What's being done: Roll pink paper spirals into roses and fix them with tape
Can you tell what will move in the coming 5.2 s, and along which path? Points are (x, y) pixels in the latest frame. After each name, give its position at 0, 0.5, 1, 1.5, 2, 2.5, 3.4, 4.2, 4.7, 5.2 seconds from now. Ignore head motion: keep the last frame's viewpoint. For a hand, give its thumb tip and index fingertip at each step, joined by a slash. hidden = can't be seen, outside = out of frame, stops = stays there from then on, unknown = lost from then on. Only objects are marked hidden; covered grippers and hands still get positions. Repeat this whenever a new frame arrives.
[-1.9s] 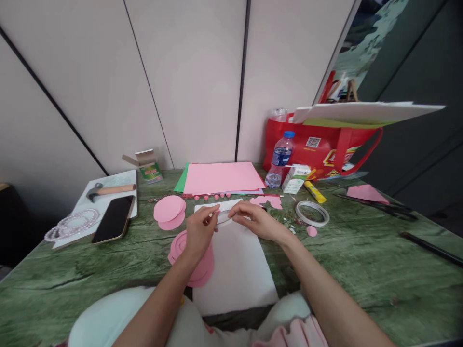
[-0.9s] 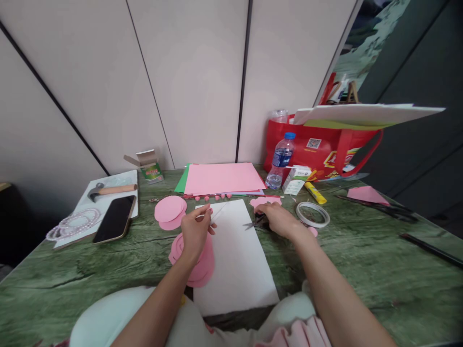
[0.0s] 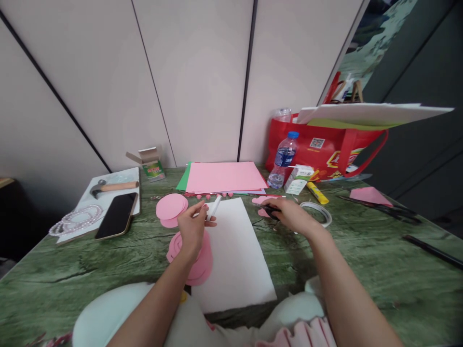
black-handled small scissors: (270, 210) (240, 216) (239, 216) (260, 212) (256, 223) (270, 213) stops
thin tape roll: (214, 207) (215, 209) (217, 210) (218, 212) (224, 228) (222, 232) stops
small rolled pink paper rose: (205, 208) (207, 208) (209, 209) (211, 211) (222, 219) (226, 217) (228, 213) (230, 217) (229, 216) (229, 213)
left hand: (208, 206)/(205, 201) (211, 206)/(208, 201) (215, 207)/(212, 201) (215, 211)/(215, 205) (226, 218)/(227, 214) (229, 214)/(230, 209) (230, 215)/(230, 210) (233, 219)/(233, 214) (233, 217)/(232, 212) (231, 215)/(231, 210)
right hand: (272, 215)/(260, 207) (235, 227)/(234, 208) (234, 227)/(233, 217) (252, 216)/(249, 208) (262, 219)/(254, 219) (250, 221)/(248, 223) (236, 215)/(235, 219) (235, 220)/(234, 224) (232, 217)/(236, 217) (234, 213)/(239, 210)

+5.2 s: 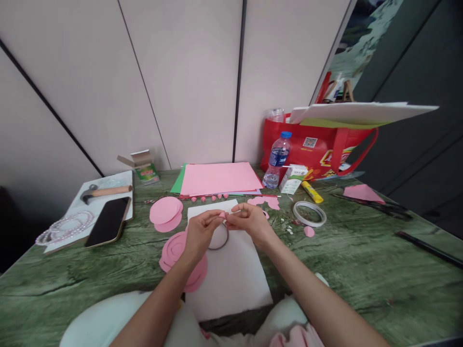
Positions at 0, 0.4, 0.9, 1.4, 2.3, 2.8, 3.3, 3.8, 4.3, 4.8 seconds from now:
right hand: (228, 216)/(233, 213) (227, 215)/(230, 213) (226, 218)/(224, 221) (226, 219)/(224, 223) (226, 218)/(222, 223) (223, 218)/(221, 224) (223, 217)/(222, 224) (226, 217)/(226, 222) stops

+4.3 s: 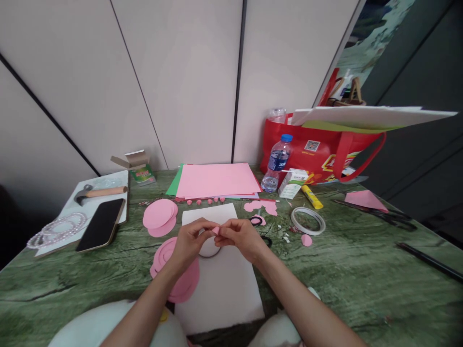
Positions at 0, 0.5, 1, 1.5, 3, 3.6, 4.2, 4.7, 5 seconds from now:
small rolled pink paper rose: (216, 230) (216, 230) (216, 229) (210, 222) (215, 228) stops
left hand: (217, 230)/(220, 230) (216, 229)/(220, 228) (216, 230)/(220, 229) (209, 224)/(212, 219) (214, 227)/(217, 227) (217, 236)/(220, 236) (217, 233)/(219, 234) (219, 234)/(222, 234) (215, 231)/(221, 229)
right hand: (219, 230)/(219, 234) (220, 229)/(220, 233) (218, 230)/(218, 233) (250, 212)/(253, 215) (223, 229)/(218, 231) (222, 233)/(215, 224) (219, 234)/(217, 232) stops

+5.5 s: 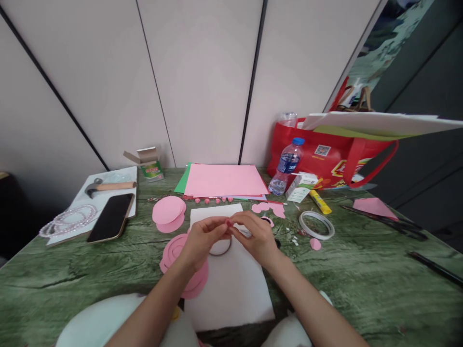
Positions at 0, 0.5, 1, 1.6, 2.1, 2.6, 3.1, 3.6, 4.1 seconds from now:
thin tape roll: (220, 244) (220, 244) (220, 244) (220, 244) (220, 244) (215, 241) (214, 238) (222, 220) (227, 219)
small rolled pink paper rose: (229, 224) (228, 224) (229, 224) (241, 198) (235, 199) stops
pink paper spiral bunch: (184, 265) (184, 265) (184, 265) (184, 265) (184, 265) (184, 265) (184, 263) (185, 264) (199, 237)
left hand: (229, 227)/(232, 221) (229, 228)/(229, 221) (230, 228)/(230, 223) (214, 217)/(210, 210) (209, 222)/(209, 212) (195, 216)/(199, 205) (179, 256)/(186, 227) (180, 256)/(184, 248) (198, 233)/(191, 232)
right hand: (234, 228)/(229, 224) (233, 227)/(228, 227) (234, 227)/(230, 227) (243, 199)/(243, 199) (237, 202)/(236, 202) (235, 236)/(228, 234) (230, 252)/(223, 249) (232, 232)/(228, 233) (235, 232)/(232, 232)

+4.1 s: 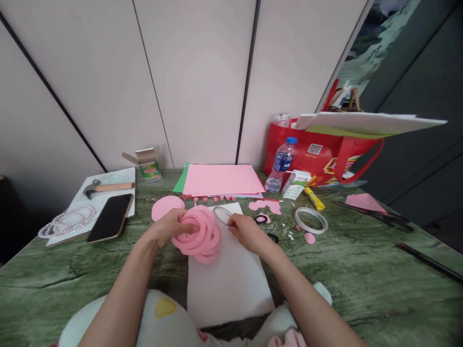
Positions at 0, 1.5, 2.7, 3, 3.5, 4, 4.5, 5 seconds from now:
thin tape roll: (225, 216) (247, 212) stops
pink paper spiral bunch: (198, 233) (206, 236) (213, 243) stops
left hand: (197, 229)/(190, 229) (196, 207)/(196, 209) (218, 222)/(212, 226) (217, 222)/(215, 225) (217, 219)/(212, 222) (219, 221)/(214, 225) stops
right hand: (233, 228)/(230, 229) (254, 221)/(249, 218) (217, 223)/(217, 228) (219, 221)/(216, 227) (221, 223)/(215, 221) stops

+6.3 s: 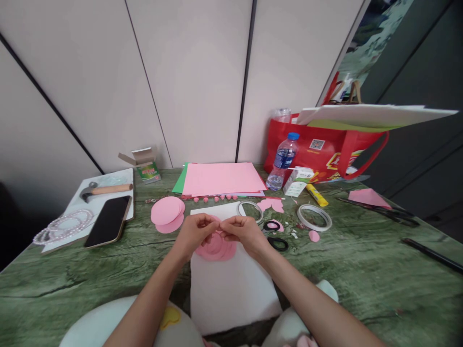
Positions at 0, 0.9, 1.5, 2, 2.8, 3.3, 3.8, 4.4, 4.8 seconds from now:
left hand: (221, 224)/(219, 228) (220, 222)/(216, 228) (222, 225)/(220, 229) (224, 228)/(226, 232) (226, 235)/(230, 234) (234, 242)/(238, 245) (225, 225)/(228, 229) (222, 223)/(217, 208) (225, 223)/(225, 223)
right hand: (222, 224)/(221, 227) (226, 224)/(224, 217) (224, 227)/(226, 217) (222, 231)/(226, 222) (223, 230)/(225, 224) (222, 243)/(215, 230) (224, 224)/(223, 218) (222, 226)/(220, 223) (226, 220)/(226, 220)

